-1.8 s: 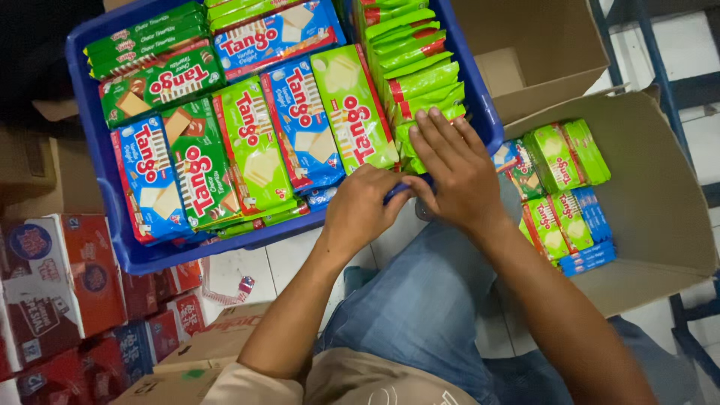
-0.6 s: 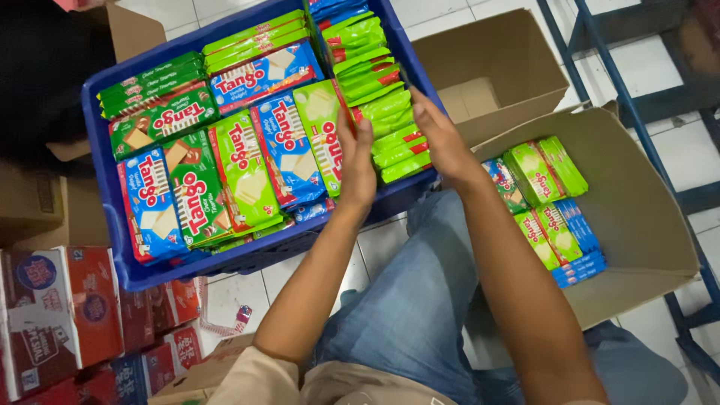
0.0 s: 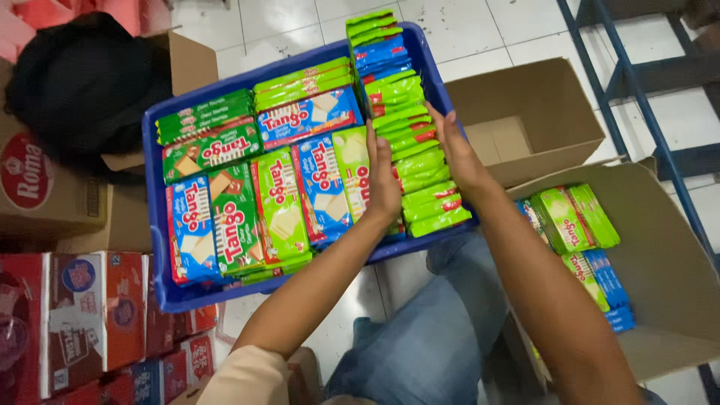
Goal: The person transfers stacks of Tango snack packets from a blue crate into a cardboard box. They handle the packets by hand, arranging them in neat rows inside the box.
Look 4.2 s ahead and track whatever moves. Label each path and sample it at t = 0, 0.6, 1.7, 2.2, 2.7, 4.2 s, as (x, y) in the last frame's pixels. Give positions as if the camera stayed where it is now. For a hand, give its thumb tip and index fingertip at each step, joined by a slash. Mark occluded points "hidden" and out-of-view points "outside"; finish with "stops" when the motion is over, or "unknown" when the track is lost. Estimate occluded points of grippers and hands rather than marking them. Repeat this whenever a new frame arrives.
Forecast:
row of green and blue snack packets: (403, 126) (402, 123) (398, 124) (402, 120) (400, 122) (408, 112)
left hand: (383, 140)/(369, 123) (366, 109)/(357, 88) (339, 57)/(333, 43) (376, 114)/(359, 95) (364, 136)/(350, 127) (474, 210)/(446, 207)
right hand: (452, 116)/(421, 107) (436, 45)/(402, 42) (413, 19)/(379, 25) (450, 95)/(416, 106) (456, 126)/(419, 137) (476, 267)/(478, 237)

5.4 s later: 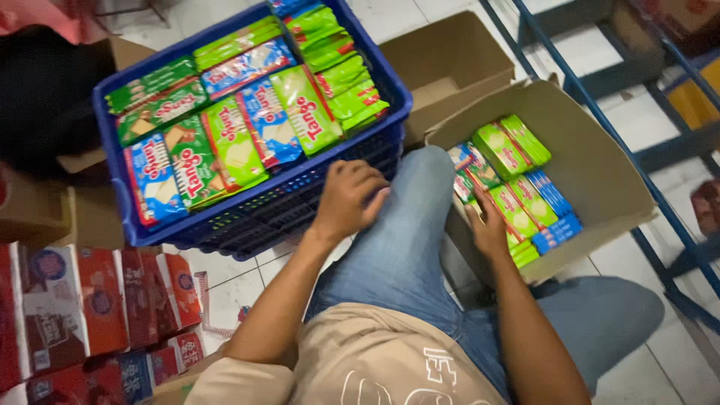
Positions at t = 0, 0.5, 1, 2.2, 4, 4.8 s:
left hand: (391, 197)/(386, 192) (283, 101)/(263, 83) (284, 92)/(271, 71) (177, 126)/(149, 112) (146, 184)/(109, 157) (122, 177)/(94, 159)
right hand: (468, 211)/(475, 192) (468, 229)/(476, 216) (444, 133)/(455, 119) (381, 66)/(376, 57) (267, 145)/(259, 112) (215, 200)/(192, 216)

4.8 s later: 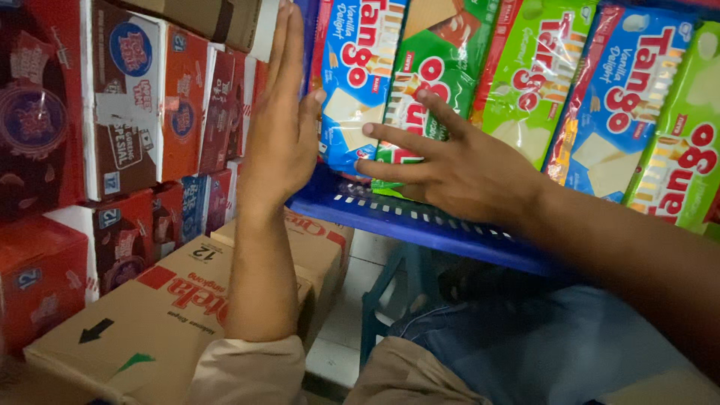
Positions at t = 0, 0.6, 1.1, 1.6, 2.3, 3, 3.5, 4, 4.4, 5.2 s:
stack of lime-green Tango packets: hidden hidden hidden (591, 309) (580, 293) (584, 292) (621, 305) outside outside outside
left hand: (328, 81)/(301, 11) (371, 124)/(352, 41) (389, 128)/(381, 64) outside/(708, 391) (678, 358)/(678, 349) (695, 385)/(700, 379) (673, 378)/(688, 371) outside outside outside
right hand: (422, 186)/(379, 187) (435, 196)/(391, 186) outside (613, 326)/(619, 322) (563, 293)/(583, 292) (564, 295)/(573, 300) (609, 318)/(644, 312) outside outside outside

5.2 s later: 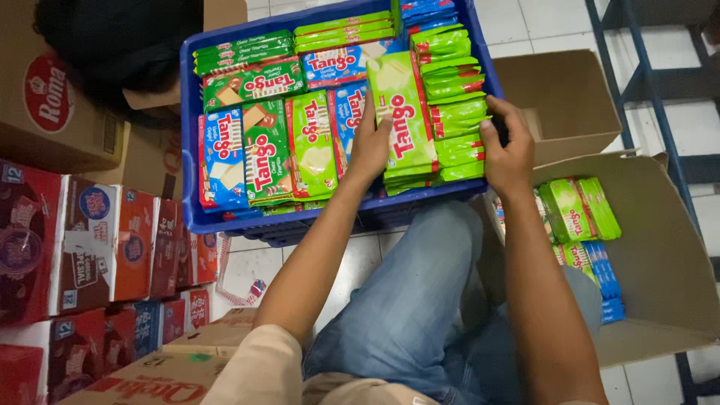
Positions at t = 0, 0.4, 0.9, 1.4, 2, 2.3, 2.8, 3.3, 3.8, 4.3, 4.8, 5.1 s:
stack of lime-green Tango packets: (402, 117) (403, 125) (401, 128) (391, 135) stops
stack of lime-green Tango packets: (566, 210) (566, 210) (566, 210) (566, 210) (566, 210) (566, 210) (565, 208) (610, 206) (412, 102) (342, 127) (340, 144) (342, 146)
left hand: (389, 119)/(368, 93) (394, 136)/(371, 106) (408, 140)/(370, 110) (392, 140)/(355, 115) (568, 235)/(572, 229) (533, 239)/(538, 237) (509, 233)/(512, 229) (546, 241)/(560, 229) (433, 177)/(369, 124) (339, 161)/(319, 136) (335, 166)/(315, 133) (347, 168)/(317, 136)
right hand: (489, 124)/(488, 103) (483, 129)/(483, 104) (480, 132)/(482, 107) (481, 134)/(483, 109) (583, 230)/(588, 223) (552, 243)/(581, 229) (550, 232)/(582, 224) (593, 238)/(639, 239) (431, 221)/(500, 149) (495, 147)/(514, 125) (486, 168)/(493, 145) (488, 176)/(493, 148)

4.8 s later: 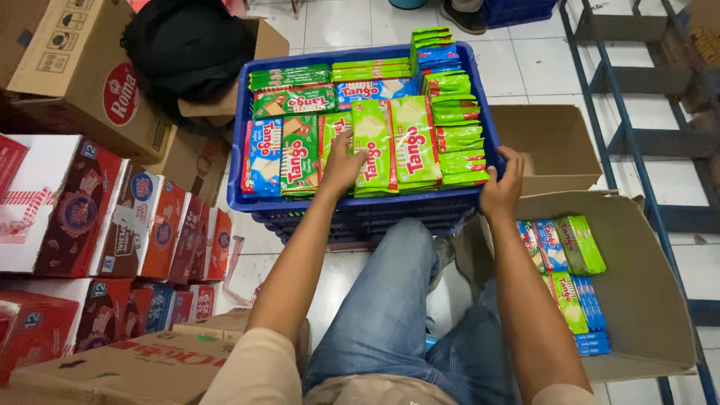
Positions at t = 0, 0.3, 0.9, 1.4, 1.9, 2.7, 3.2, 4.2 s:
left hand: (369, 161)/(354, 135) (379, 163)/(355, 137) (384, 160)/(357, 129) (380, 153)/(353, 132) (380, 151)/(353, 131) (364, 152)/(341, 134) (559, 261)/(550, 255) (551, 225)/(562, 227)
right hand: (492, 175)/(498, 155) (493, 182)/(498, 158) (498, 174)/(493, 152) (484, 126)/(474, 128) (482, 126)/(468, 125) (469, 138)/(482, 126) (552, 235)/(551, 226) (562, 248)/(586, 244)

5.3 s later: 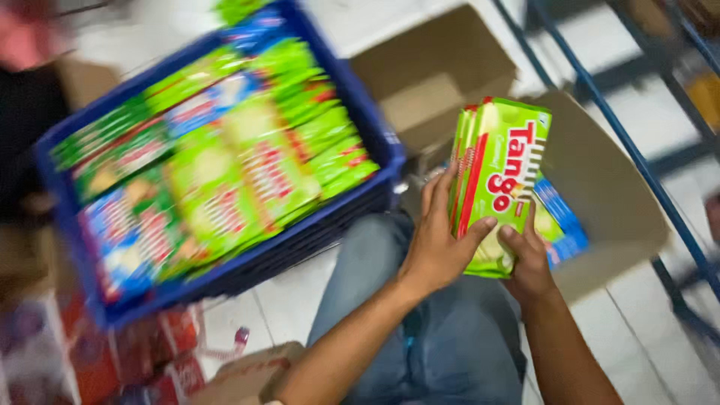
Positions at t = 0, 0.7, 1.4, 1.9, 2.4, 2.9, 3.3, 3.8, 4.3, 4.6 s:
stack of lime-green Tango packets: (498, 186) (178, 212) (196, 204) (196, 205) (212, 207) stops
stack of lime-green Tango packets: (510, 243) (510, 243) (510, 243) (510, 243) (510, 243) (510, 243) (510, 243) (497, 244) (520, 236) (543, 191)
left hand: (495, 229)/(454, 169) (176, 221)/(157, 204) (197, 219)/(161, 195) (197, 216)/(152, 197) (486, 235)/(500, 229) (495, 207)/(507, 203) (488, 214)/(500, 207) (484, 212)/(493, 202) (482, 215)/(487, 202) (520, 230)/(506, 200)
right hand: (498, 234)/(524, 195) (253, 240)/(236, 214) (248, 242)/(233, 216) (286, 244)/(270, 221) (483, 223)/(485, 212) (488, 272)/(504, 256) (484, 271)/(505, 258) (481, 264)/(508, 249) (508, 252)/(539, 243) (537, 211)/(561, 202)

